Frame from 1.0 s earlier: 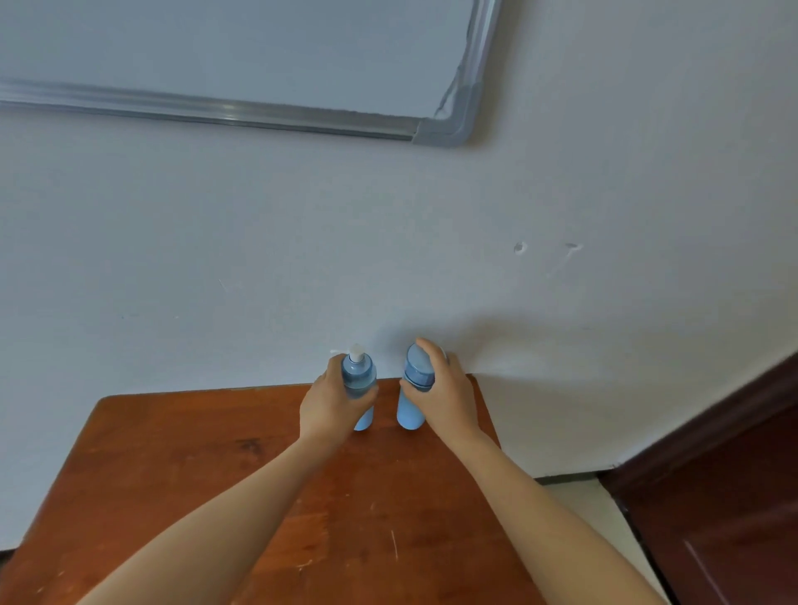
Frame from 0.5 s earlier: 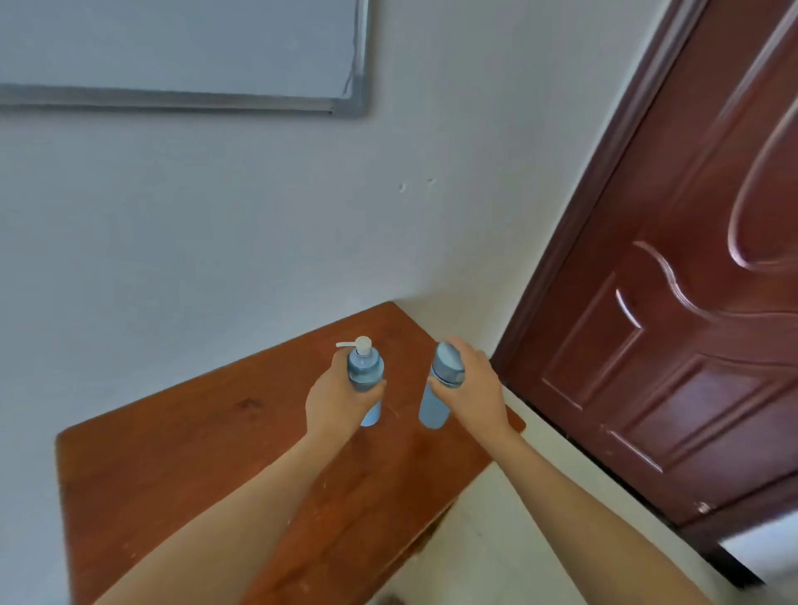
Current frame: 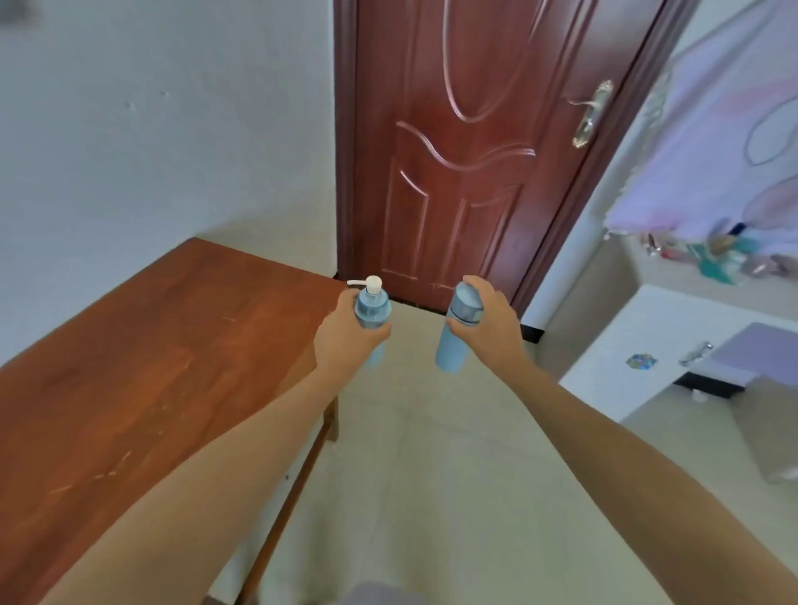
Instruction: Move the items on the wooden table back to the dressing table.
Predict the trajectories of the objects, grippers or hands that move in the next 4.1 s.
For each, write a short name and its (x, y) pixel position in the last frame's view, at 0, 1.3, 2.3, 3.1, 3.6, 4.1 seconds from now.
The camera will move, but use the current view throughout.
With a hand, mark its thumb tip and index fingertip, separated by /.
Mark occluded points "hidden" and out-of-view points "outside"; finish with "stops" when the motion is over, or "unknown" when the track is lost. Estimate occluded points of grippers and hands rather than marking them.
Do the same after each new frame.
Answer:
blue pump bottle: (373, 319) outside outside outside outside outside
blue bottle with round cap: (459, 327) outside outside outside outside outside
left hand: (388, 320)/(365, 296) outside outside outside outside outside
right hand: (448, 319)/(463, 279) outside outside outside outside outside

